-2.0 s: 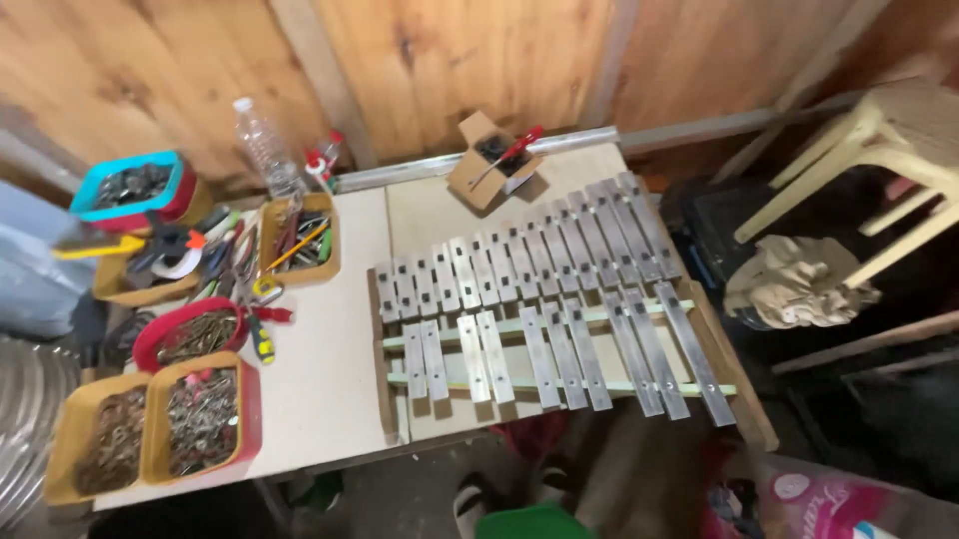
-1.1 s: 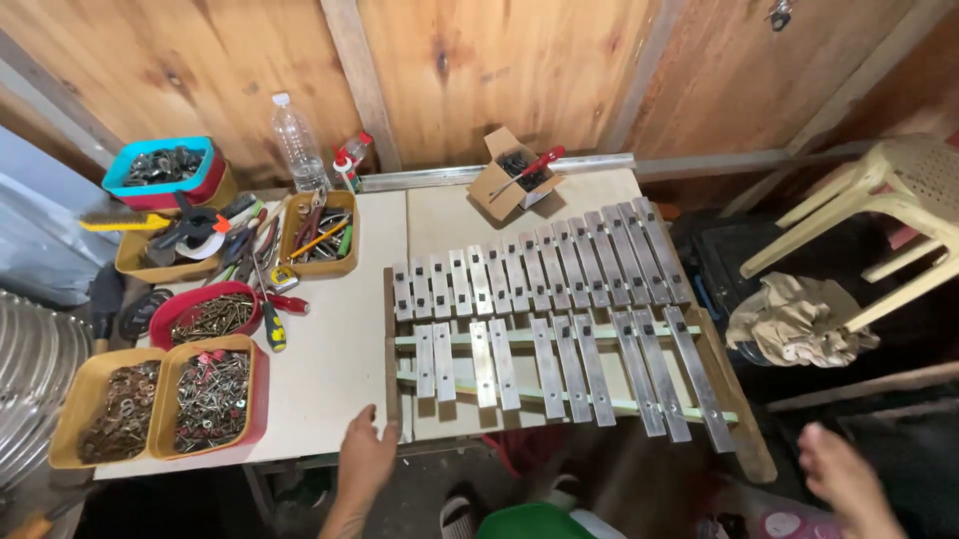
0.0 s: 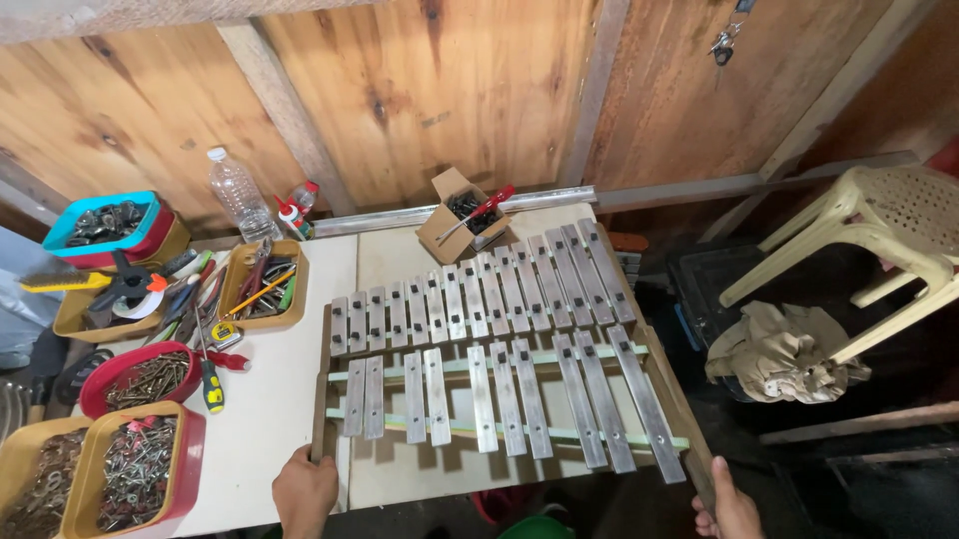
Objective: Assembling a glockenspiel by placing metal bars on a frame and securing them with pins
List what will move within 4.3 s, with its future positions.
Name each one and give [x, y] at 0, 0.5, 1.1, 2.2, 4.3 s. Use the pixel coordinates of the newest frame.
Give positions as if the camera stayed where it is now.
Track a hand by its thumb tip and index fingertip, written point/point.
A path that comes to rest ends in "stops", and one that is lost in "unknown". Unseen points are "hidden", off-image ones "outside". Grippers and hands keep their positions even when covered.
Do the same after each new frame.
glockenspiel with wooden frame: [491, 353] [484, 331] [485, 333] [479, 332] [489, 334]
left hand: [323, 460]/[319, 452] [323, 431]/[323, 427] [325, 434]/[318, 424] [322, 452]/[319, 442] unknown
right hand: [720, 457]/[694, 504] [692, 436]/[672, 467] [687, 440]/[673, 456] [684, 440]/[671, 453] [686, 449]/[685, 452]

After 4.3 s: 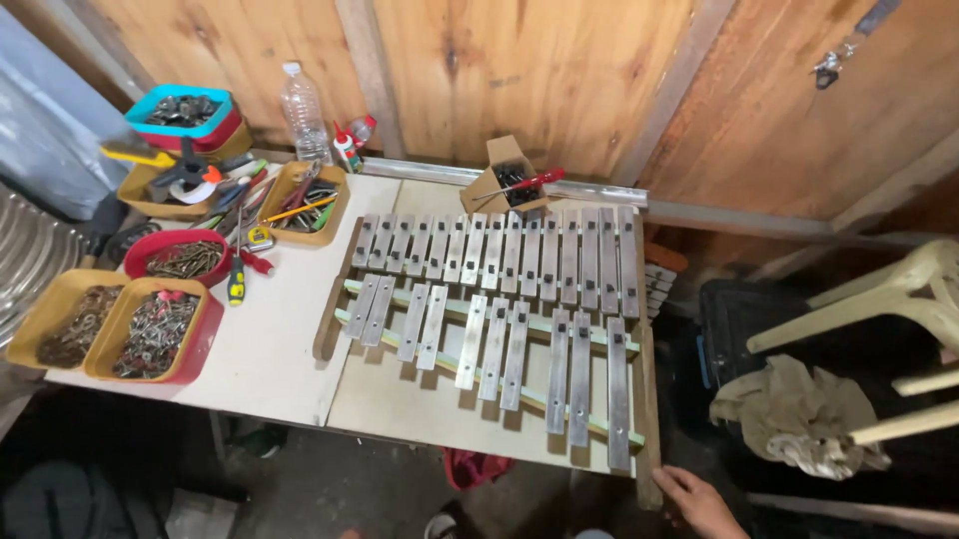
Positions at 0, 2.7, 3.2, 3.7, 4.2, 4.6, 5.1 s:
right hand: [658, 469]/[656, 472] [513, 153]/[507, 156] [534, 164]/[528, 171] [540, 167]/[536, 169] [608, 316]/[603, 319] [619, 322]/[616, 328] [618, 337]/[596, 341]

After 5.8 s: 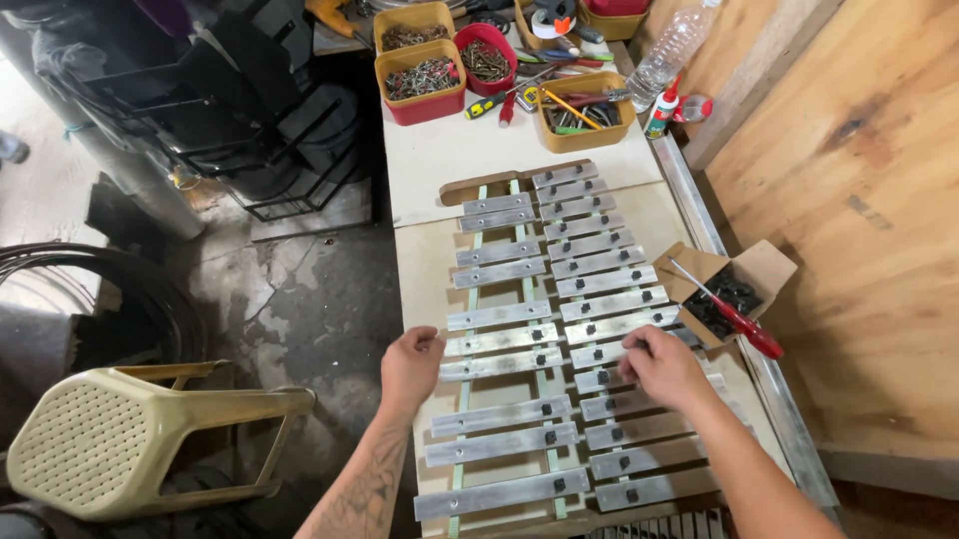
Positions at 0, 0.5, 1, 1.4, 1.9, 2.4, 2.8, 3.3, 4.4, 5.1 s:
red-handled screwdriver: [733, 314] [733, 314] [733, 314] [733, 314] [733, 314] [733, 314] [733, 314] [733, 314] [716, 301] [749, 292]
left hand: [443, 342]/[437, 337] [451, 327]/[442, 322] [452, 329]/[444, 324] [451, 331]/[443, 326] [451, 331]/[444, 326] [453, 332]/[446, 326] [453, 330]/[447, 325] [430, 333]/[424, 331] [597, 490]/[593, 480] [593, 502]/[589, 491]
right hand: [631, 353]/[622, 345] [583, 328]/[557, 299] [574, 326]/[553, 299] [569, 326]/[550, 300] [569, 326]/[552, 299] [572, 329]/[554, 300] [572, 327]/[554, 298] [643, 308]/[624, 284] [694, 328]/[688, 321] [739, 306]/[745, 322]

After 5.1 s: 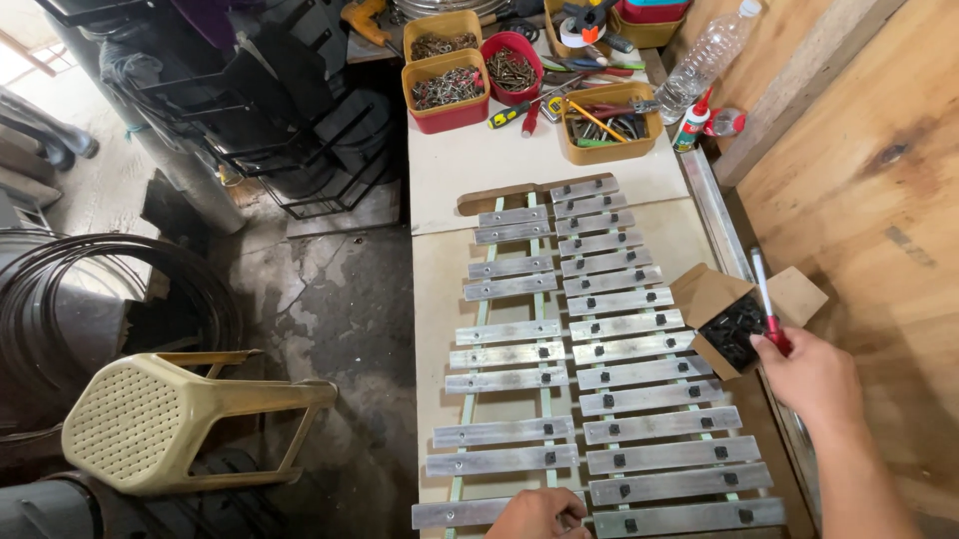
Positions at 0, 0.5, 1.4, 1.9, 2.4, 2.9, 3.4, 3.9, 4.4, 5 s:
red-handled screwdriver: [773, 323] [618, 484] [424, 362] [443, 349] [461, 346] [462, 347] [466, 346] [475, 344] [510, 320] [511, 316]
small black pin: hidden hidden [590, 325] [562, 316] [552, 319] [549, 322] stops
left hand: [586, 532]/[585, 519] [613, 533]/[607, 501] [422, 372]/[397, 341] [445, 367]/[424, 340] [464, 363]/[444, 335] [465, 363]/[448, 334] [469, 363]/[451, 333] [477, 360]/[460, 329] [512, 334]/[498, 300] [513, 327]/[498, 294]
right hand: [757, 340]/[764, 356] [615, 482]/[600, 474] [585, 331]/[576, 315] [553, 321]/[546, 311] [545, 326]/[540, 314] stops

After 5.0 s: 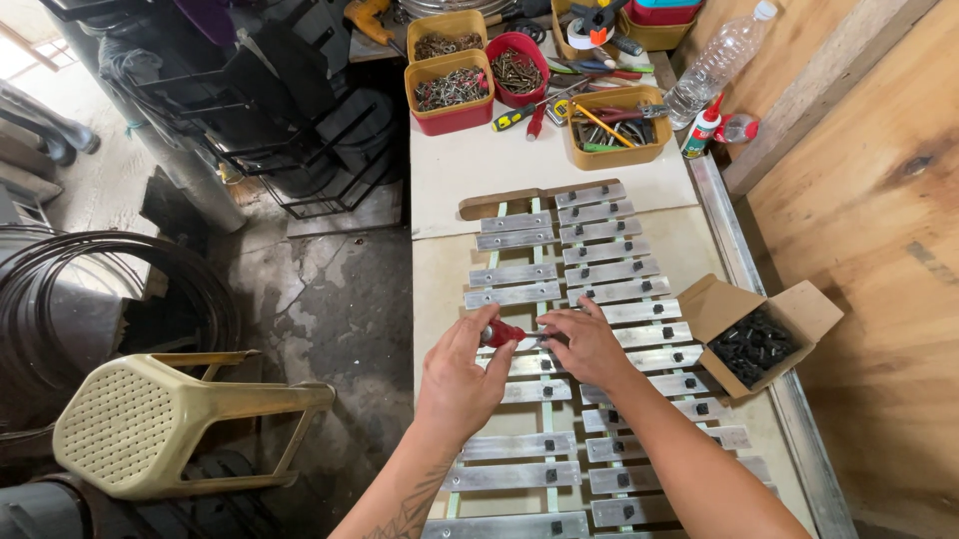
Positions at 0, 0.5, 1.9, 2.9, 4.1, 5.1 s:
red-handled screwdriver: [509, 332] [513, 332] [540, 308] [546, 310] hidden hidden
left hand: [512, 342]/[497, 307] [518, 339]/[501, 303] [549, 321]/[538, 293] [553, 316]/[541, 304] [562, 316]/[556, 302] [550, 328]/[553, 309]
right hand: [545, 343]/[537, 323] [543, 344]/[536, 322] [542, 341]/[543, 335] [555, 340]/[553, 339] [553, 334]/[560, 347] [549, 334]/[552, 340]

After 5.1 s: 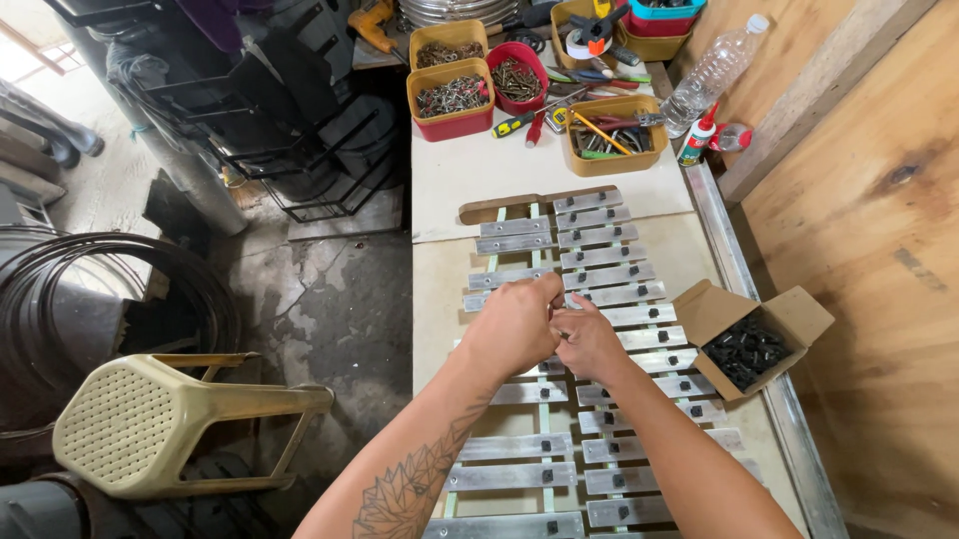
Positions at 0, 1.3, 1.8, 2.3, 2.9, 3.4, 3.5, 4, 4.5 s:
left hand: [550, 329]/[552, 311] [549, 316]/[550, 322] [549, 316]/[552, 324] [572, 322]/[554, 304] [559, 309]/[550, 314] [551, 316]/[550, 322] [552, 319]/[552, 322] [568, 300]/[549, 298] [555, 307]/[552, 311]
right hand: [549, 337]/[551, 343] [551, 342]/[549, 345] [557, 339]/[565, 351] [560, 339]/[573, 349] [561, 344]/[568, 349] [556, 340]/[567, 352] [556, 341]/[568, 351] [555, 335]/[566, 345] [554, 339]/[560, 347]

